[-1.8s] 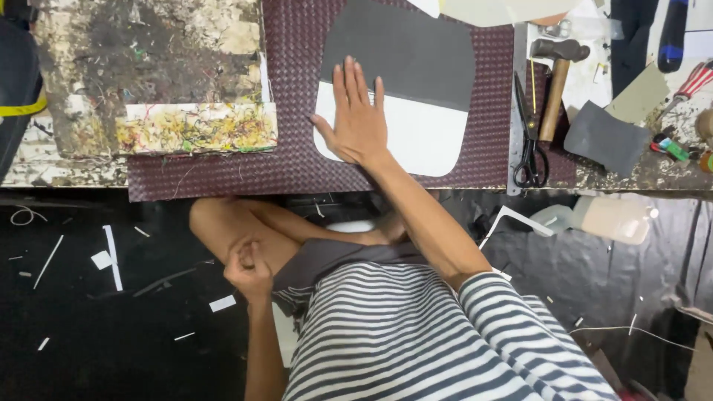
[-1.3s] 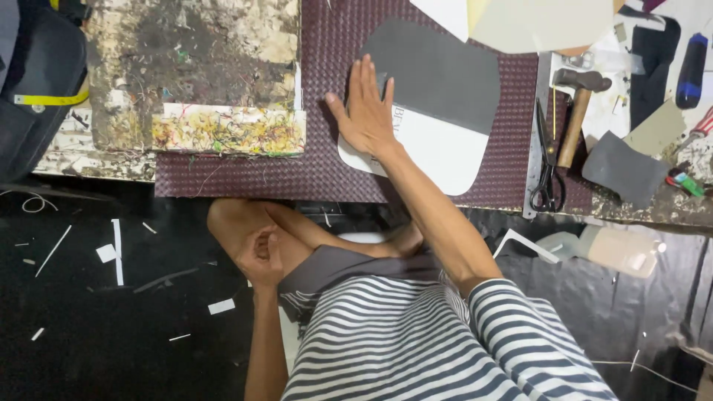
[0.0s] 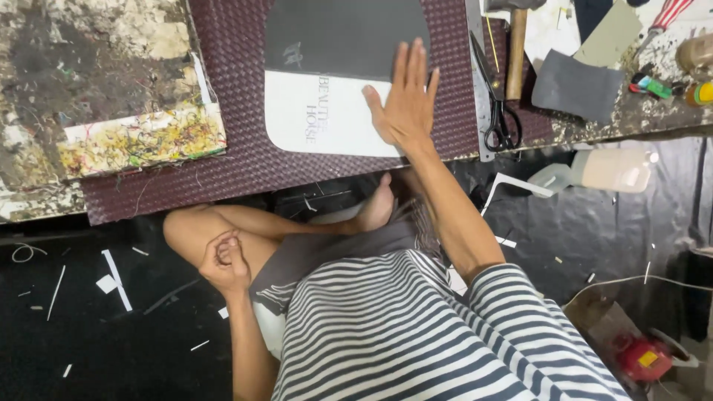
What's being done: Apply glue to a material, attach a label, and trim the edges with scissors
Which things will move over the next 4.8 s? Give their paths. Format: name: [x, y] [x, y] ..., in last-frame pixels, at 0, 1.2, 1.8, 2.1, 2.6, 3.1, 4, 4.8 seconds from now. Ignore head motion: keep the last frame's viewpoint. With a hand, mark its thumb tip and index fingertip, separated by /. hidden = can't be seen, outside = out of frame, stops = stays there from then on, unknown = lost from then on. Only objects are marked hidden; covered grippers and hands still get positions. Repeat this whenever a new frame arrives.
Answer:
dark gray sheet with white label: [348, 69] [384, 135] [354, 140] [359, 138] [359, 135] [359, 134] [360, 137] [356, 132]
left hand: [233, 240]/[231, 234] [291, 168]/[283, 159] [290, 185]/[258, 172] [294, 183]/[260, 170] [295, 184]/[262, 171] [292, 182]/[261, 167] [290, 184]/[259, 168] [287, 161]/[265, 147]
right hand: [367, 86]/[407, 46] [473, 94]/[485, 91] [325, 81]/[354, 39] [281, 76]/[313, 34] [248, 111]/[263, 60] [326, 88]/[357, 41] [351, 95]/[388, 46] [399, 120]/[375, 89]

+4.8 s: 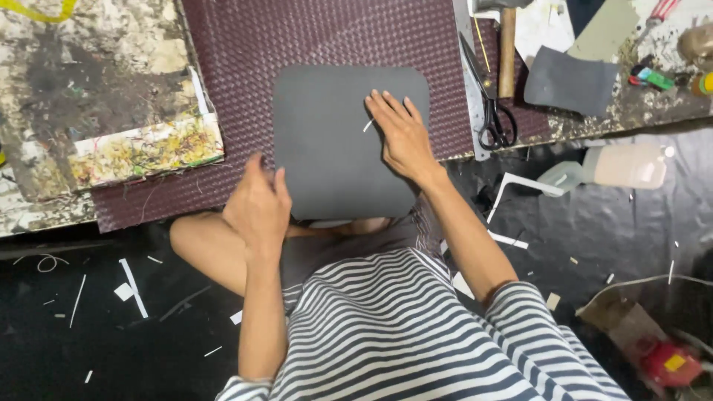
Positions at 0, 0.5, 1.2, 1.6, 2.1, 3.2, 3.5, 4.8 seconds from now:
dark gray sheet with white label: [350, 141] [347, 158] [380, 194] [392, 248] [378, 241] [347, 138] [343, 139] [339, 88]
left hand: [283, 172]/[261, 158] [337, 119]/[338, 73] [331, 183]/[361, 165] [334, 226]/[367, 213] [299, 217]/[309, 176] [323, 179]/[313, 168] [327, 185]/[316, 178] [300, 145]/[274, 126]
right hand: [391, 128]/[366, 99] [409, 192]/[386, 195] [439, 199]/[436, 190] [478, 184]/[486, 143] [483, 164]/[476, 159] [385, 218]/[380, 210] [381, 197]/[387, 186] [607, 142]/[625, 136]

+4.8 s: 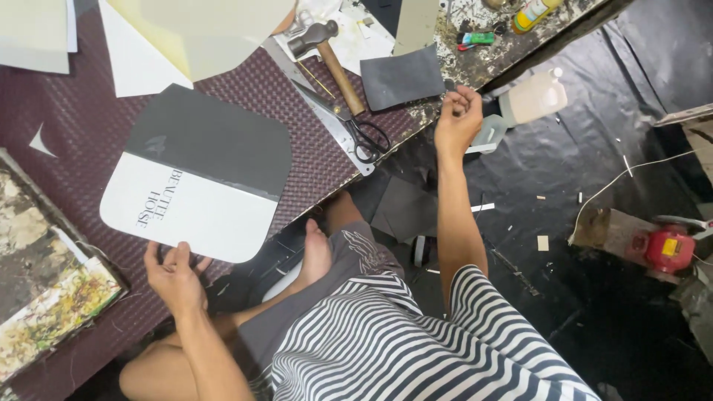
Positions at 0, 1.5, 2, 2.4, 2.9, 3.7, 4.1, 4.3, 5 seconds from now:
dark gray sheet with white label: [198, 174] [177, 185] [188, 191] [189, 184] stops
small glue-stained scrap: [451, 87] [461, 146] [409, 168] [344, 204] [299, 227] [359, 215] [470, 204] [539, 222] hidden
left hand: [183, 242]/[152, 238] [177, 247]/[163, 238] [188, 256]/[150, 256] [273, 242]/[244, 219] [295, 235]/[268, 205] [295, 226]/[277, 207] [247, 246]/[232, 235] [234, 264]/[221, 253] [230, 271]/[220, 258]
right hand: [448, 99]/[458, 87] [464, 133]/[465, 129] [414, 161]/[415, 155] [348, 199]/[344, 192] [326, 218]/[320, 182] [371, 215]/[396, 193] [456, 200]/[478, 179] [515, 251]/[532, 222] [435, 294]/[433, 300]

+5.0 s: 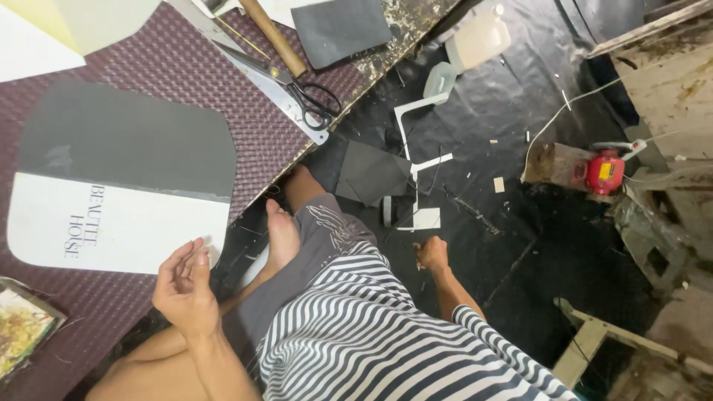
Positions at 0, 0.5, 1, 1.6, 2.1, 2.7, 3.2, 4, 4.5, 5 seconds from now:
olive rectangular card: outside outside outside outside outside [253, 178] [232, 203] [247, 211] [227, 212] [234, 209]
left hand: [205, 259]/[190, 245] [168, 261]/[145, 251] [151, 247]/[133, 241] [154, 246]/[143, 238] [149, 252]/[140, 246] [244, 198]/[226, 182] [216, 226]/[192, 206] [228, 234]/[220, 221] [213, 232]/[202, 221] [224, 231]/[208, 220]
right hand: [419, 249]/[417, 255] [438, 107]/[428, 89] outside outside outside [283, 164]/[295, 175] outside outside outside outside

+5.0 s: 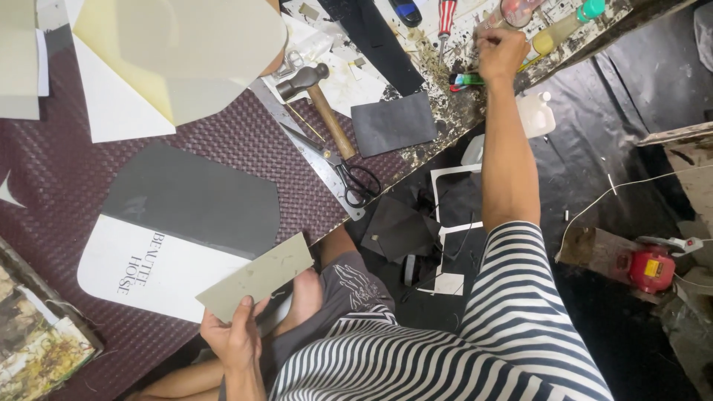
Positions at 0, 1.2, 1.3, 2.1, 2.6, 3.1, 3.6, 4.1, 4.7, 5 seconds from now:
olive rectangular card: [256, 278] [274, 292] [272, 298] [293, 282] [301, 272] [312, 253] [267, 212] stops
black-handled scissors: [343, 172] [343, 172] [330, 160] [367, 203] [349, 210] [363, 193] [314, 301] [308, 300] [304, 299] [302, 298]
left hand: [245, 301]/[231, 288] [241, 328]/[219, 307] [242, 334]/[223, 327] [261, 321]/[253, 325] [263, 310]/[285, 337] [275, 309]/[273, 290] [269, 279]/[262, 265] [267, 280]/[260, 264] stops
right hand: [483, 42]/[479, 33] [358, 189]/[362, 166] [358, 185]/[359, 165] [360, 257]/[365, 233] [326, 258]/[341, 240] [352, 235]/[365, 224] [315, 339]/[308, 309] [309, 333]/[303, 308] [306, 330]/[309, 322] [303, 327]/[314, 330]

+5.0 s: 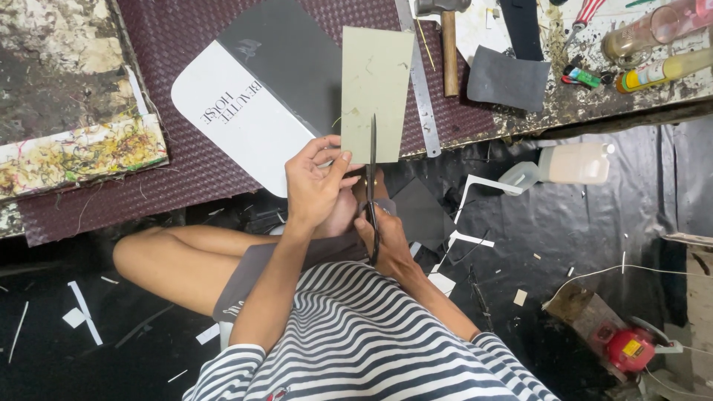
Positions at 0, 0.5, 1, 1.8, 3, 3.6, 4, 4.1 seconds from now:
olive rectangular card: [374, 94] [317, 98] [295, 114] [303, 119] [304, 115] [261, 104] [272, 116] [276, 120]
black-handled scissors: [372, 189] [354, 208] [341, 185] [345, 178] [345, 170] [404, 104] stops
small olive card square: hidden hidden hidden hidden hidden [317, 113] [331, 129] [334, 141]
left hand: [345, 157]/[343, 140] [306, 126]/[303, 119] [311, 140]/[301, 139] [322, 138]/[317, 141] [325, 136]/[311, 134] [282, 125]/[263, 122] [293, 142]/[273, 135] [290, 145]/[277, 139]
right hand: [357, 219]/[360, 231] [349, 238]/[353, 243] [329, 220]/[323, 202] [330, 214]/[327, 198] [331, 203]/[337, 229] [399, 141]/[421, 142] [341, 143]/[345, 107] [325, 147]/[328, 142]

